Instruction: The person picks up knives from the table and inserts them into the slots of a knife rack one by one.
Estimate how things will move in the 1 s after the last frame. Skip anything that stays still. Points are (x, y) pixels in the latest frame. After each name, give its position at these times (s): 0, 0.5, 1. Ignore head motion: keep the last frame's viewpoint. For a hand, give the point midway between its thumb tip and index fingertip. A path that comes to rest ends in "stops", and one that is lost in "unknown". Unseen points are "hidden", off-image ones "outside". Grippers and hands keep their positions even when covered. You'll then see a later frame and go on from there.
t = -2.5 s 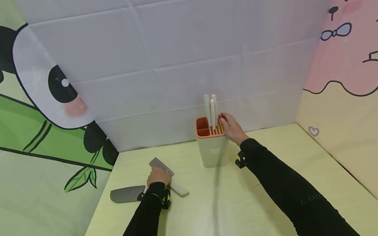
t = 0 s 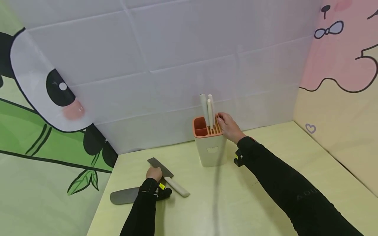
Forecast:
white-handled cleaver: (167, 176) (174, 170) (177, 166)
left hand: (154, 170) (162, 164) (163, 159)

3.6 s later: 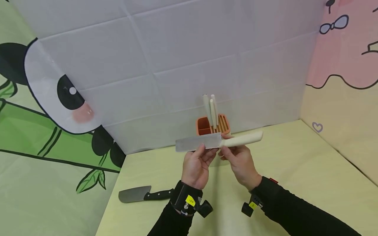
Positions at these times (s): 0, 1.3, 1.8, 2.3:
white-handled cleaver: (217, 141) (252, 112) (246, 100) (235, 103)
left hand: (199, 141) (195, 148) (204, 136) (209, 136)
right hand: (216, 141) (248, 110) (239, 100) (226, 103)

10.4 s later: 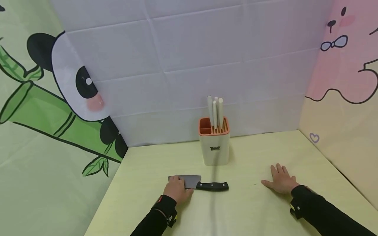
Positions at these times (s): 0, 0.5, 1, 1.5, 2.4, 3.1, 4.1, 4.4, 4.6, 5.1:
black-handled cleaver: (197, 184) (214, 183) (224, 183) (223, 184) (223, 183) (222, 175) (223, 175) (222, 172) (222, 169) (227, 160)
left hand: (182, 185) (197, 186) (206, 187) (206, 186) (197, 181) (190, 174) (194, 171) (191, 169) (190, 167) (193, 160)
right hand: (261, 173) (261, 173) (261, 173) (241, 174) (232, 187) (234, 181) (236, 177) (242, 161) (250, 157) (233, 161)

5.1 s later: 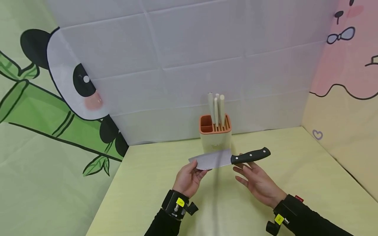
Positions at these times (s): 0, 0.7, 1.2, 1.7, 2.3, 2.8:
black-handled cleaver: (229, 159) (238, 155) (244, 150) (259, 132) (263, 108) (259, 91)
left hand: (195, 159) (203, 158) (211, 163) (202, 158) (201, 134) (209, 130)
right hand: (235, 160) (233, 153) (240, 146) (254, 128) (256, 108) (250, 91)

